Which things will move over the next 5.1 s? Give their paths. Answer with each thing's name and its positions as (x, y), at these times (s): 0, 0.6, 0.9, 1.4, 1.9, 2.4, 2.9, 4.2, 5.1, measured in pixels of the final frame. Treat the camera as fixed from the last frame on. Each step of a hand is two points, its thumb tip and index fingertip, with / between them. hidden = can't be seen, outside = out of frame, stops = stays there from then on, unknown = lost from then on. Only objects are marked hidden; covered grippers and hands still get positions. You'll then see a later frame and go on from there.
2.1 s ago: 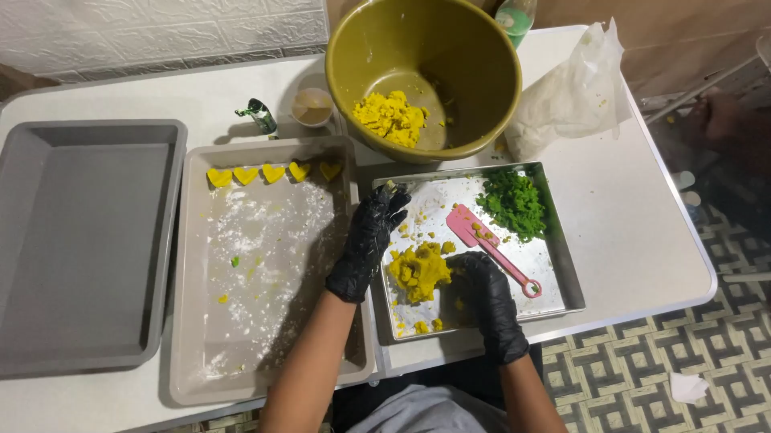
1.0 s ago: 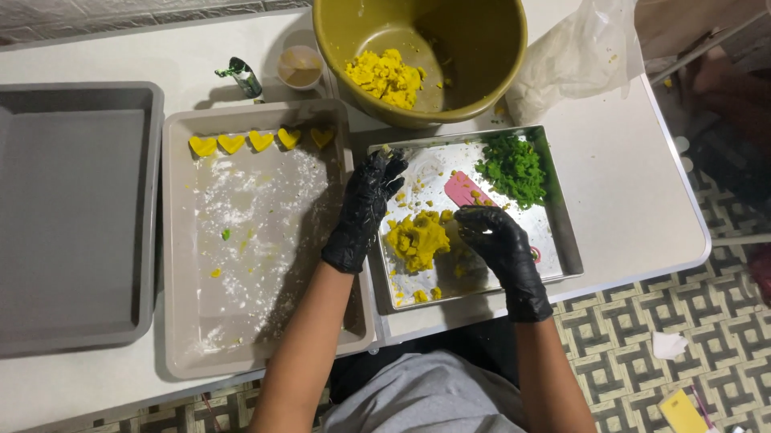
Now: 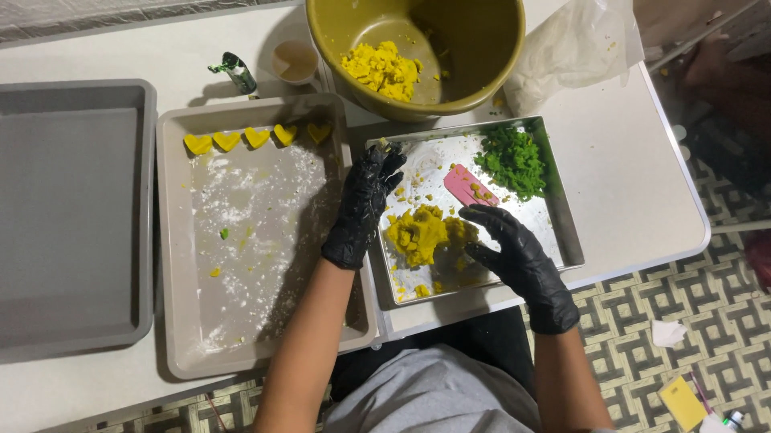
small piece of yellow dough: (458, 230) (447, 222) (464, 231) (497, 210) (500, 218) (504, 226) (496, 207) (514, 225) (505, 236)
right hand: (461, 248)/(460, 210) (442, 224)/(444, 208) (460, 243)/(458, 215) (501, 202)/(489, 185) (528, 188)/(526, 215) (519, 204)/(488, 190) (509, 174)/(485, 174) (528, 192)/(515, 217) (536, 195)/(516, 211)

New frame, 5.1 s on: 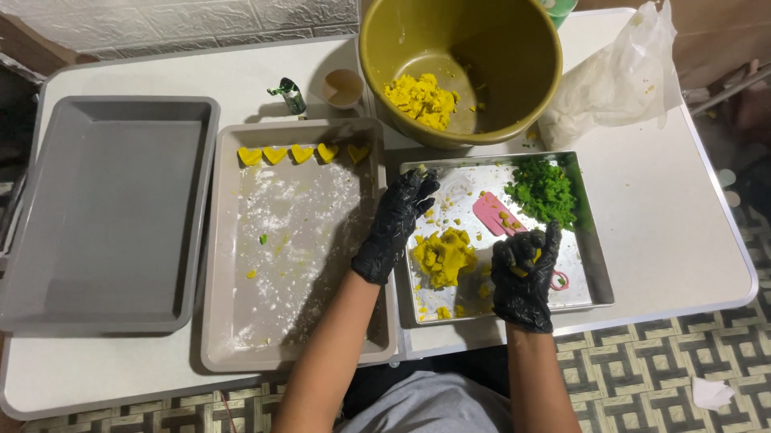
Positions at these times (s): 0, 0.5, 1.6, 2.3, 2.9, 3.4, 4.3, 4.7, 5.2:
small piece of yellow dough: (526, 263) (519, 242) (487, 233) (505, 227) (534, 251) (524, 245) (524, 253) (488, 226) (528, 258)
right hand: (560, 226)/(539, 239) (535, 225)/(509, 210) (492, 232)/(485, 208) (511, 221)/(503, 204) (557, 218)/(533, 242) (557, 220)/(530, 222) (539, 217)/(524, 235) (507, 226)/(497, 206) (550, 219)/(533, 251)

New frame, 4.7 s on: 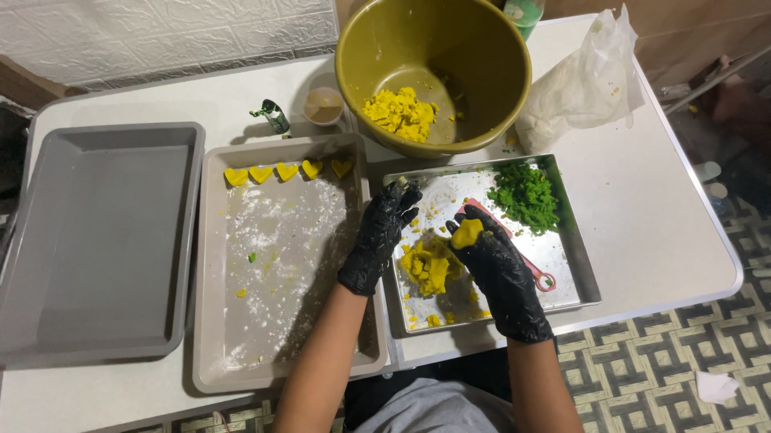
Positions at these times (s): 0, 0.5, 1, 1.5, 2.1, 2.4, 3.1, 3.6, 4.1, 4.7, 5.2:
small piece of yellow dough: (466, 233) (506, 262) (492, 243) (484, 238) (507, 261) (482, 225) (481, 231) (495, 248) (495, 262) (489, 247) (495, 262)
right hand: (484, 232)/(475, 213) (525, 223)/(510, 255) (518, 228)/(485, 212) (512, 222)/(478, 217) (524, 227)/(509, 250) (492, 227)/(487, 207) (501, 221)/(485, 205) (512, 224)/(490, 236) (511, 219)/(504, 258) (503, 225)/(473, 222) (520, 221)/(497, 249)

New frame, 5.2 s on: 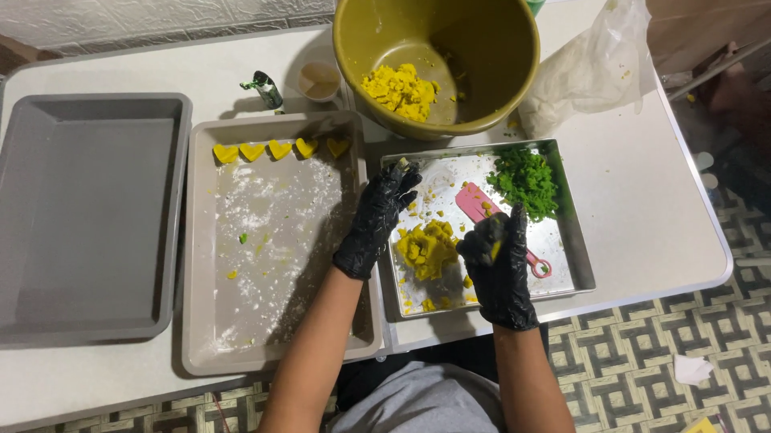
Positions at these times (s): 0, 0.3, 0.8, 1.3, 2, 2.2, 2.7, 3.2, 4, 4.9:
small piece of yellow dough: (495, 250) (479, 223) (481, 225) (477, 228) (481, 229) (481, 228) (464, 224) stops
small metal heart-shaped cutter: (402, 162) (403, 164) (402, 164) (403, 164) (404, 166) (405, 166) (453, 222) stops
left hand: (399, 173)/(401, 162) (398, 175)/(401, 165) (398, 173)/(402, 162) (398, 175)/(403, 163) (400, 177)/(403, 166) (400, 178)/(404, 163) (467, 236)/(468, 198) (468, 238)/(467, 197) (463, 228)/(460, 201) (462, 228)/(460, 202)
right hand: (523, 209)/(498, 237) (496, 220)/(476, 196) (471, 227)/(462, 199) (482, 220)/(462, 196) (483, 219)/(467, 199) (474, 221)/(468, 199) (502, 205)/(461, 198) (501, 201)/(461, 197) (499, 209)/(460, 188) (497, 206)/(455, 187)

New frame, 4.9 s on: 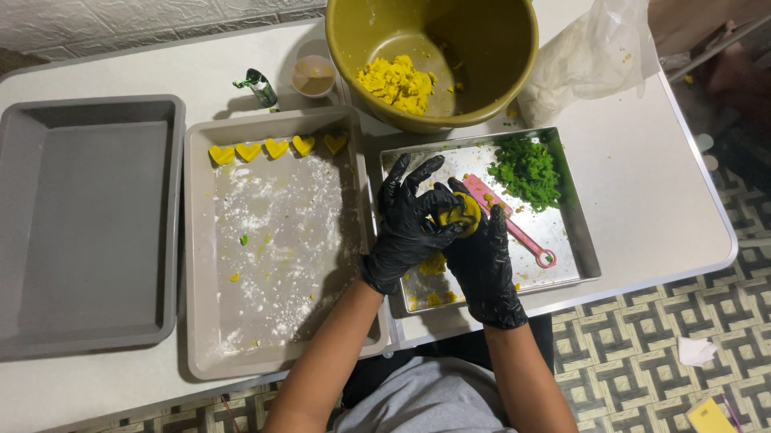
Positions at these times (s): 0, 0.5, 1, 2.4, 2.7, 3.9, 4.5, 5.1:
right hand: (496, 200)/(452, 182) (491, 201)/(453, 186) (454, 237)/(465, 212) (426, 237)/(438, 212) (461, 212)/(459, 201) (471, 217)/(475, 205) (456, 208)/(460, 195) (463, 216)/(464, 207)

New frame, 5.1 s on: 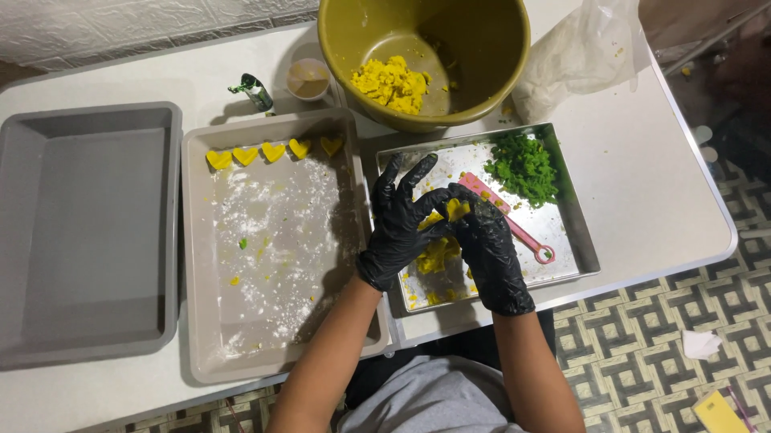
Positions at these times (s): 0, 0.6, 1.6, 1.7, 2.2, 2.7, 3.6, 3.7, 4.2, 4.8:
right hand: (462, 214)/(462, 205) (456, 207)/(454, 199) (437, 212)/(444, 192) (437, 213)/(443, 193) (453, 206)/(452, 190) (483, 205)/(474, 185) (469, 207)/(479, 194) (462, 216)/(470, 196) (462, 205)/(462, 195) (454, 211)/(454, 199)

